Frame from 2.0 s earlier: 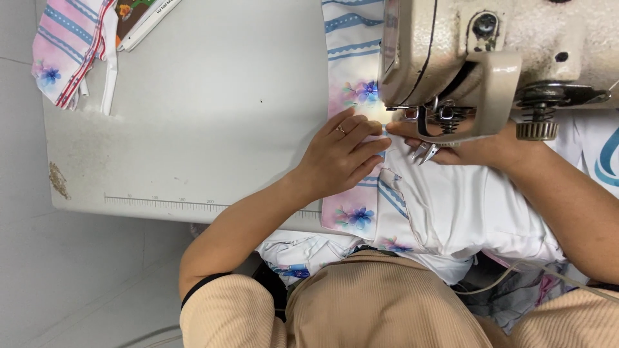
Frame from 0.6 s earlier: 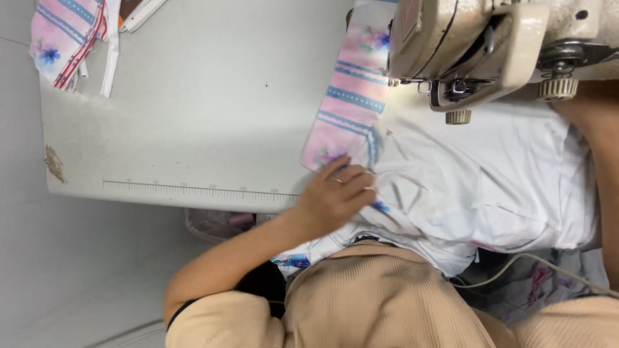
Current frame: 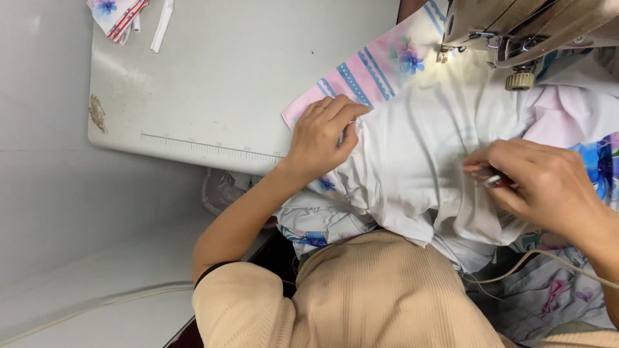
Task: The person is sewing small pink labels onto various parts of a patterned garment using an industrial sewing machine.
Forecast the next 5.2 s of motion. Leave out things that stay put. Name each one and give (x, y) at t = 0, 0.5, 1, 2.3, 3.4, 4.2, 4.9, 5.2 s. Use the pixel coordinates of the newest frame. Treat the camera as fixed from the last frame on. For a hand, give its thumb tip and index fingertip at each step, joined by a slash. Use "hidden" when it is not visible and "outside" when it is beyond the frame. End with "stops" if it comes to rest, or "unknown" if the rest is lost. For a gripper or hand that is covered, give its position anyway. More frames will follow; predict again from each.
white floral shirt with pink striped collar: (445, 145) (446, 151) (447, 152) (433, 158) (456, 166) (457, 167) (449, 162) (450, 177)
red-handled metal thread snips: (493, 179) (448, 136) (440, 129) (545, 113) (560, 125) (560, 131) (551, 140) (543, 161)
left hand: (351, 120)/(364, 113) (374, 128)/(368, 115) (346, 101)/(346, 105) (273, 86)/(306, 68) (377, 106)/(386, 64) (434, 137)/(470, 128) (328, 108)/(340, 103) (371, 159)/(362, 158)
right hand: (482, 174)/(475, 166) (430, 144)/(432, 130) (427, 141)/(430, 121) (497, 143)/(537, 78) (507, 135)/(549, 113) (507, 130)/(551, 120) (530, 130)/(536, 128) (570, 133)/(552, 142)

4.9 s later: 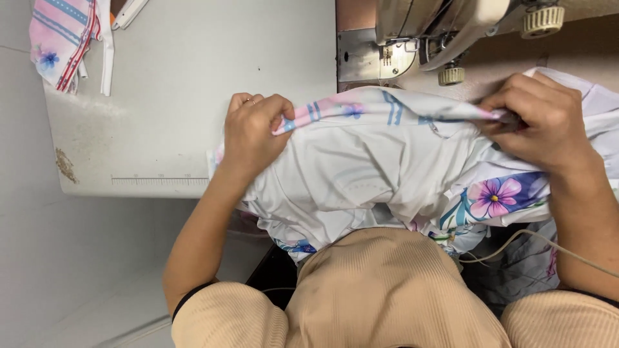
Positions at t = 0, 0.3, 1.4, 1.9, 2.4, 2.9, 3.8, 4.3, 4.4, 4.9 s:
white floral shirt with pink striped collar: (406, 159) (409, 174) (407, 160) (401, 148) (418, 138) (416, 144) stops
red-handled metal thread snips: (503, 120) (502, 140) (420, 86) (426, 99) (431, 112) (436, 125) (427, 114) (433, 111) (440, 107) (406, 78)
left hand: (277, 126)/(287, 119) (324, 173)/(317, 172) (372, 112)/(384, 87) (377, 90)/(375, 39) (387, 98)/(376, 37) (373, 97)/(377, 85) (388, 73)/(381, 74) (379, 63)/(375, 68) stops
right hand: (482, 113)/(486, 110) (523, 109)/(507, 120) (408, 85)/(403, 63) (468, 75)/(498, 82) (564, 72)/(572, 70) (454, 109)/(432, 87) (443, 101)/(407, 74) (433, 91)/(429, 80) (422, 99)/(450, 92) (407, 79)/(417, 57)

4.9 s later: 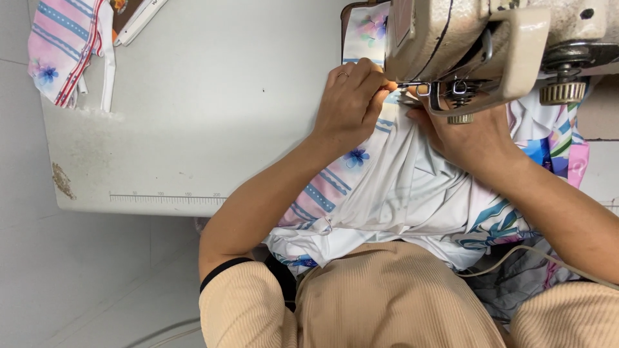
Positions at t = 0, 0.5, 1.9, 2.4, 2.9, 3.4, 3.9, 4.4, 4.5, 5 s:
white floral shirt with pink striped collar: (421, 169) (420, 168) (410, 153) (404, 154) (401, 164) (409, 157) stops
red-handled metal thread snips: (414, 102) (419, 94) (465, 129) (442, 116) (458, 124) (458, 125) outside outside outside (542, 194)
small pink printed label: hidden hidden hidden hidden hidden hidden hidden outside outside (474, 175)
left hand: (382, 87)/(387, 90) (384, 90)/(392, 91) (355, 120)/(375, 73) (313, 131)/(302, 79) (336, 171)/(323, 138) (363, 130)/(369, 93) (370, 158)/(374, 141) (398, 180)/(406, 169) (415, 186)/(422, 181) (454, 183)/(463, 174)
right hand: (414, 104)/(426, 83) (429, 104)/(447, 116) (471, 137)/(477, 114) (441, 108)/(464, 101) (468, 120)/(472, 110) (457, 120)/(458, 101) outside outside outside (488, 182)/(503, 147)

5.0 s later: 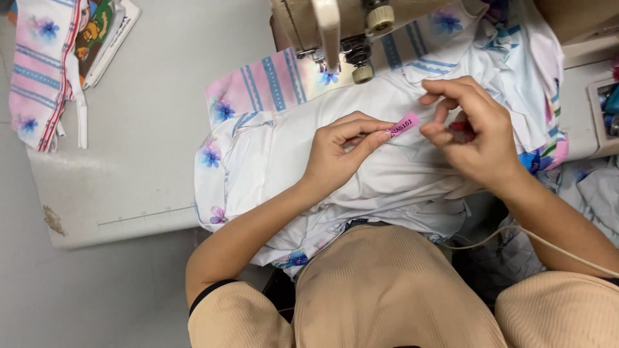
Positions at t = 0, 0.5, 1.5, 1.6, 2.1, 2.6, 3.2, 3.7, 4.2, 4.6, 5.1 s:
red-handled metal thread snips: (460, 127) (362, 75) (368, 73) (367, 73) (368, 73) (529, 19) (361, 118) (365, 105) (365, 103) (366, 101) (374, 102)
small pink printed label: (403, 126) (329, 83) (334, 86) (333, 85) (334, 85) (337, 83) (330, 84) (328, 71) (329, 72) (326, 78) (323, 85)
left hand: (389, 136)/(394, 127) (315, 86)/(314, 89) (319, 87)/(309, 93) (323, 85)/(305, 94) (317, 89)/(311, 92) (320, 88)/(313, 91) (315, 88)/(314, 92) (303, 87)/(320, 78) (303, 79)/(313, 80) stops
right hand: (416, 129)/(419, 94) (345, 79)/(364, 82) (352, 79)/(369, 80) (352, 78)/(369, 80) (352, 79)/(369, 80) (474, 23)/(482, 17) (356, 108)/(326, 88) (358, 96)/(335, 75) (358, 88)/(338, 74) (360, 87)/(348, 72) (371, 90)/(344, 73)

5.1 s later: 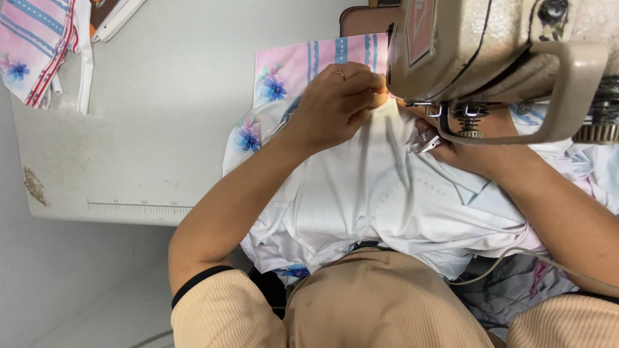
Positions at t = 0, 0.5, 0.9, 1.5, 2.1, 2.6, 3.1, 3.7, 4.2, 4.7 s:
white floral shirt with pink striped collar: (411, 172) (403, 178) (402, 178) (398, 171) (396, 168) (392, 167) (395, 165) (394, 166) (421, 189) (424, 188)
red-handled metal thread snips: (429, 142) (427, 160) (436, 157) (421, 138) (421, 134) (435, 123) (441, 131) (447, 140) (430, 164) (496, 160)
small pink printed label: (383, 115) (378, 123) (392, 118) (384, 97) (386, 88) (385, 89) (385, 93) (388, 117) (387, 166) (324, 151)
left hand: (357, 96)/(368, 105) (347, 128)/(359, 130) (383, 120)/(385, 123) (374, 103)/(379, 106) (374, 92)/(373, 101) (368, 90)/(371, 101) (369, 95)/(370, 105) (373, 120)/(387, 122) (390, 155)/(383, 158) (335, 164)/(332, 137)
right hand: (429, 128)/(405, 103) (428, 144)/(399, 124) (437, 144)/(408, 117) (420, 131)/(399, 101) (412, 131)/(412, 107) (417, 116)/(419, 96) (425, 114)/(424, 97) (427, 136)/(431, 120) (423, 176)/(432, 151) (465, 163)/(479, 140)

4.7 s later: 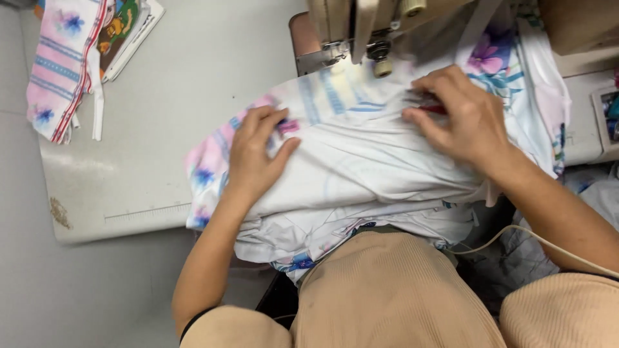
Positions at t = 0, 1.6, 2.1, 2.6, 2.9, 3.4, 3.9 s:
red-handled metal thread snips: (427, 103) hidden hidden hidden (422, 213) (478, 221) (489, 133)
white printed shirt: hidden (455, 232) (455, 232) (395, 210) (372, 210) (385, 213) (365, 167)
left hand: (300, 137)/(292, 113) (575, 233)/(614, 189) (446, 218)/(456, 209) (338, 231)/(336, 209) (333, 227)/(334, 223) (315, 238)/(305, 214) (173, 245)/(167, 241)

